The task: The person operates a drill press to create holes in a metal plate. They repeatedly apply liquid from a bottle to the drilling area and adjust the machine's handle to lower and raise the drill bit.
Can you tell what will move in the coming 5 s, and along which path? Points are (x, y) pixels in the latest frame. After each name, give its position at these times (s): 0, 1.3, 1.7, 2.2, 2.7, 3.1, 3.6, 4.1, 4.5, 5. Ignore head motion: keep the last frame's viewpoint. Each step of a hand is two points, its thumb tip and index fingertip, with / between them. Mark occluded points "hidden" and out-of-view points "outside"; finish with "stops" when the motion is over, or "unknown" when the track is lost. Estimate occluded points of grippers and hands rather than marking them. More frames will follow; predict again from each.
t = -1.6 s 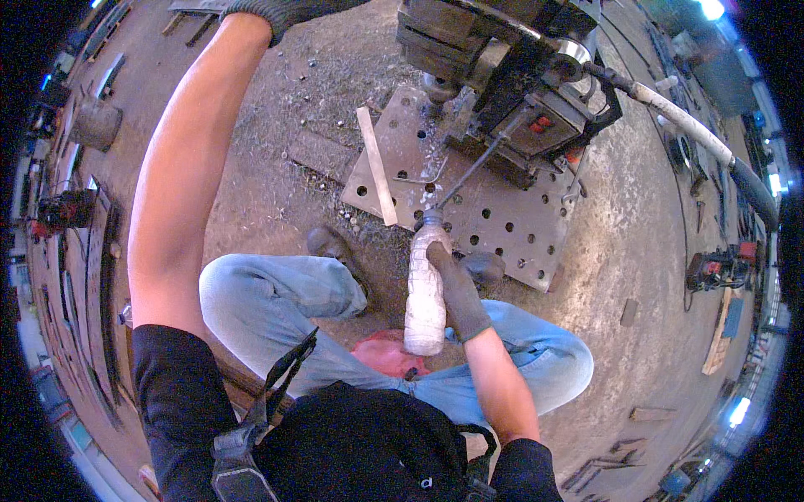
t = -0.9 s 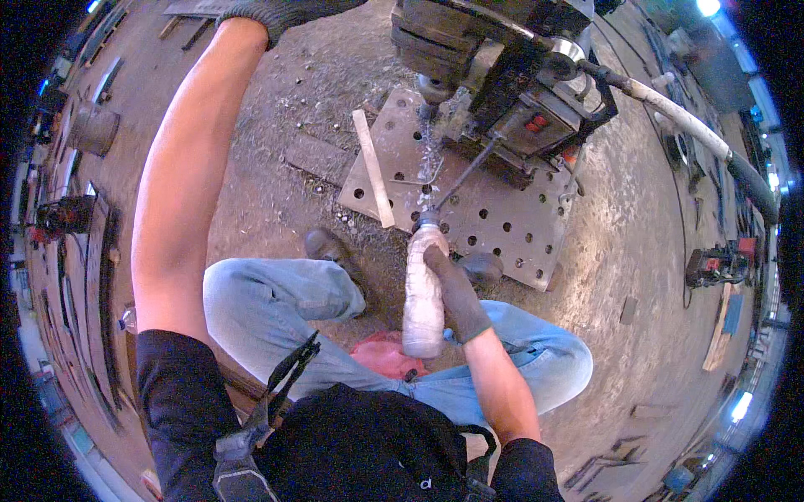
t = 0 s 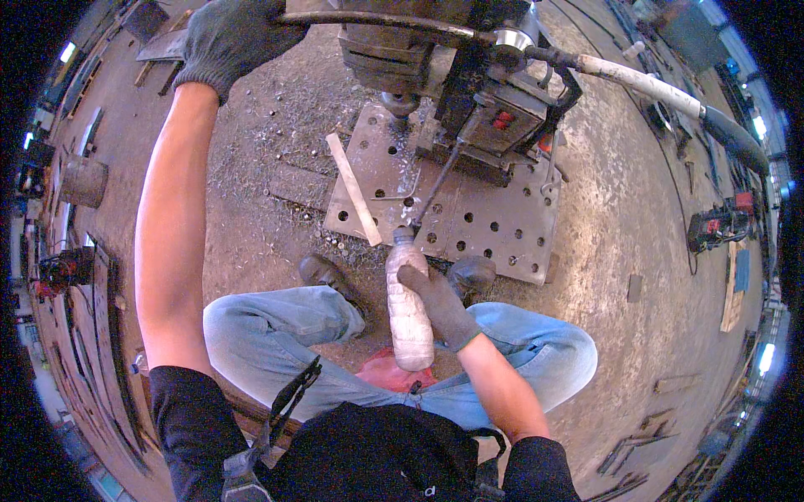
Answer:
plastic squirt bottle: (408, 301) (401, 306) (402, 307) (408, 297) (404, 299) (408, 299) (409, 298) (397, 290) (406, 299) (415, 302)
three-spoke drill press feed handle: (509, 46) (507, 49) (508, 49) (506, 46) (503, 46) (501, 46) (500, 46) (503, 41) (498, 36) (488, 40)
left hand: (299, 25)/(258, 31) outside/(268, 16) outside/(264, 21) outside/(264, 16) (295, 19)/(265, 23) (290, 20)/(260, 23) (284, 23)/(256, 20) (293, 16)/(261, 12) (291, 21)/(262, 14) (281, 19)/(251, 17)
right hand: (401, 271)/(396, 273) (382, 291)/(392, 266) (388, 286)/(393, 267) (404, 268)/(396, 271) (397, 271)/(394, 266) (403, 265)/(396, 276) (405, 261)/(398, 276) (382, 285)/(388, 261) (391, 279)/(389, 271) (407, 262)/(396, 272)

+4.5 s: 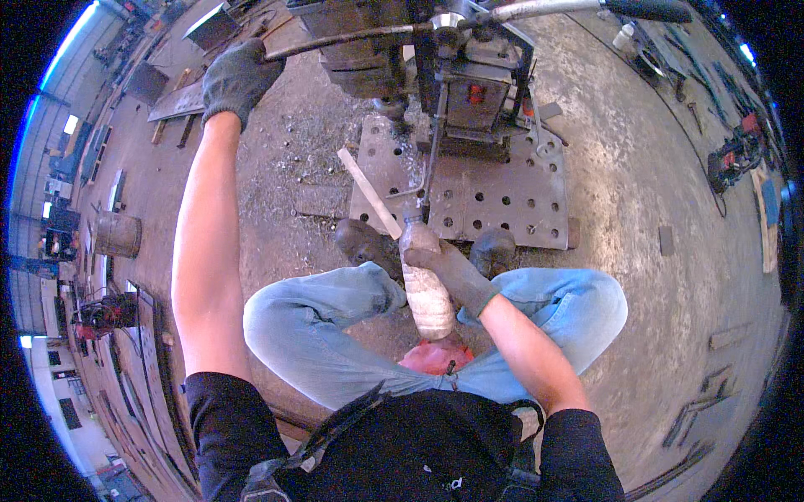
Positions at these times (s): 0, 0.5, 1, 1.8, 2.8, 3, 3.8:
right hand: (406, 258)/(407, 255) (416, 237)/(412, 254) (394, 276)/(408, 244) (420, 236)/(413, 260) (408, 261)/(405, 252) (411, 254)/(406, 256) (415, 247)/(411, 248)

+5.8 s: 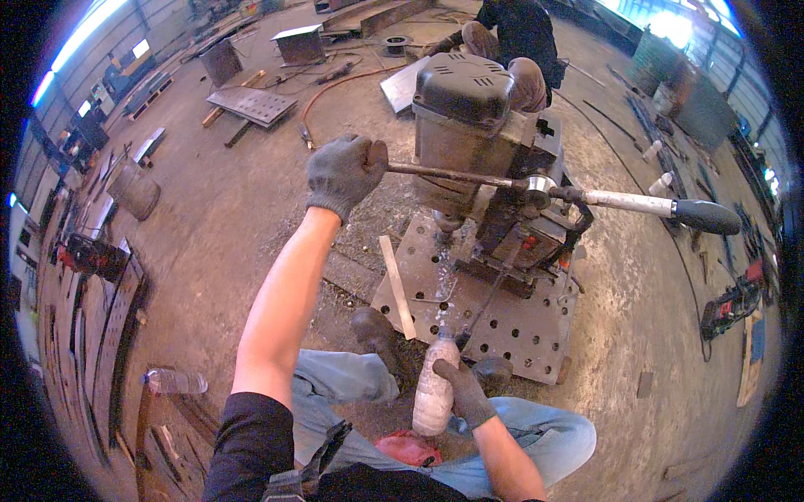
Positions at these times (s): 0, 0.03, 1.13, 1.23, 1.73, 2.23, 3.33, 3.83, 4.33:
left hand: (381, 147)/(362, 160) (383, 146)/(362, 160) (373, 144)/(367, 149) (371, 144)/(364, 150) (371, 138)/(356, 151) (370, 138)/(355, 150) (371, 142)/(352, 150) stops

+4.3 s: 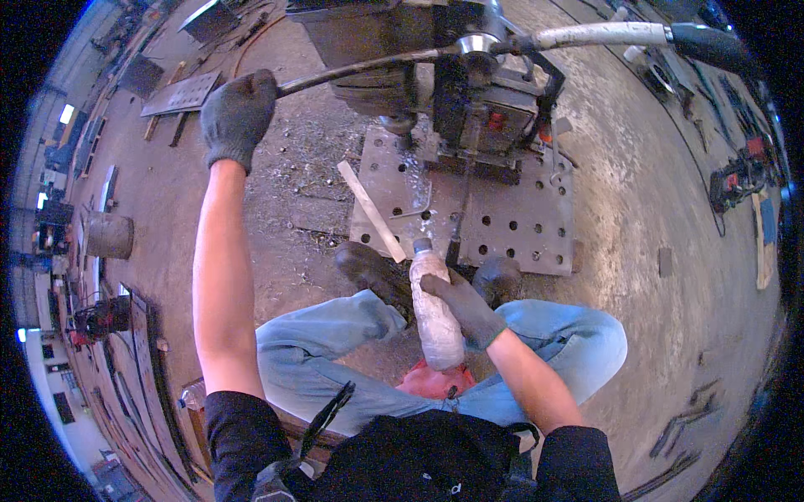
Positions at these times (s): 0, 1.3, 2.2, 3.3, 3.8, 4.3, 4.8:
left hand: (269, 76)/(258, 90) (270, 74)/(258, 86) (282, 75)/(275, 89) (280, 79)/(272, 94) (275, 79)/(268, 98) stops

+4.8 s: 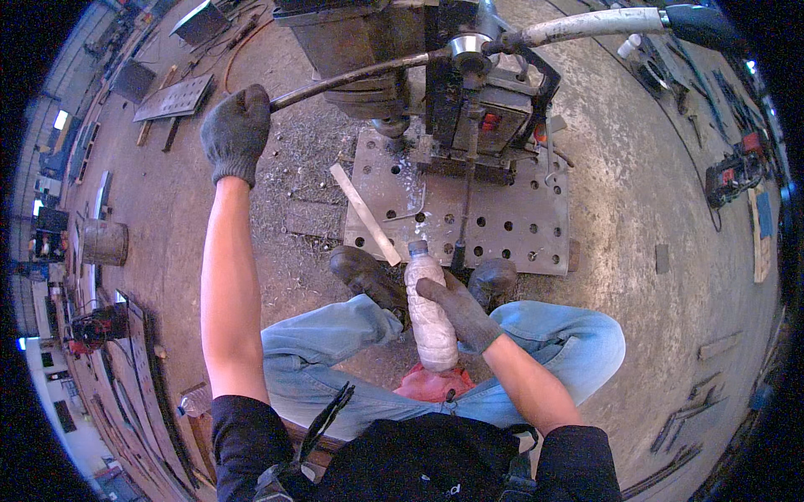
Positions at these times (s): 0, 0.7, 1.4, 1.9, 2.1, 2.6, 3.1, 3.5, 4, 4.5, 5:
right hand: (421, 283)/(417, 277) (428, 274)/(420, 293) (426, 276)/(422, 291) (418, 285)/(417, 275) (415, 289)/(419, 274) (423, 279)/(418, 283) (425, 277)/(420, 284) (424, 277)/(420, 286) (427, 277)/(421, 277) (422, 279)/(417, 282) (426, 278)/(422, 290)

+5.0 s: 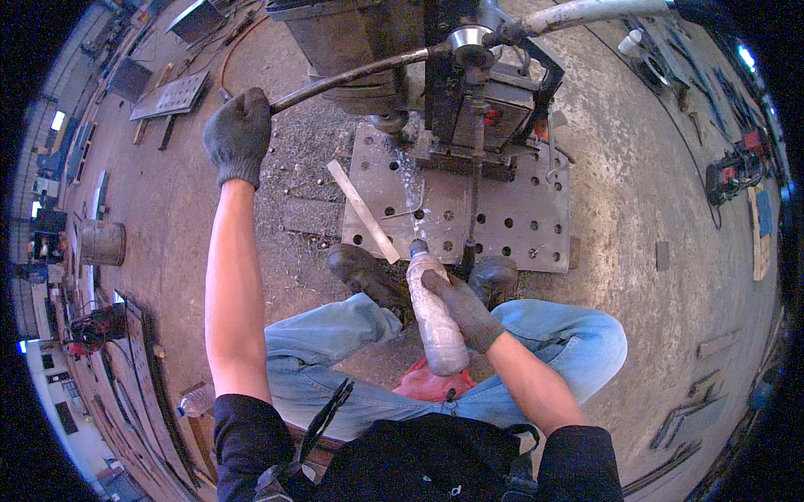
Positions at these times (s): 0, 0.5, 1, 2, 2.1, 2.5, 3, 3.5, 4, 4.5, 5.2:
right hand: (425, 277)/(421, 289) (413, 291)/(409, 279) (413, 292)/(412, 279) (424, 276)/(420, 288) (425, 276)/(420, 287) (419, 285)/(412, 276) (418, 289)/(410, 278) (425, 276)/(419, 287) stops

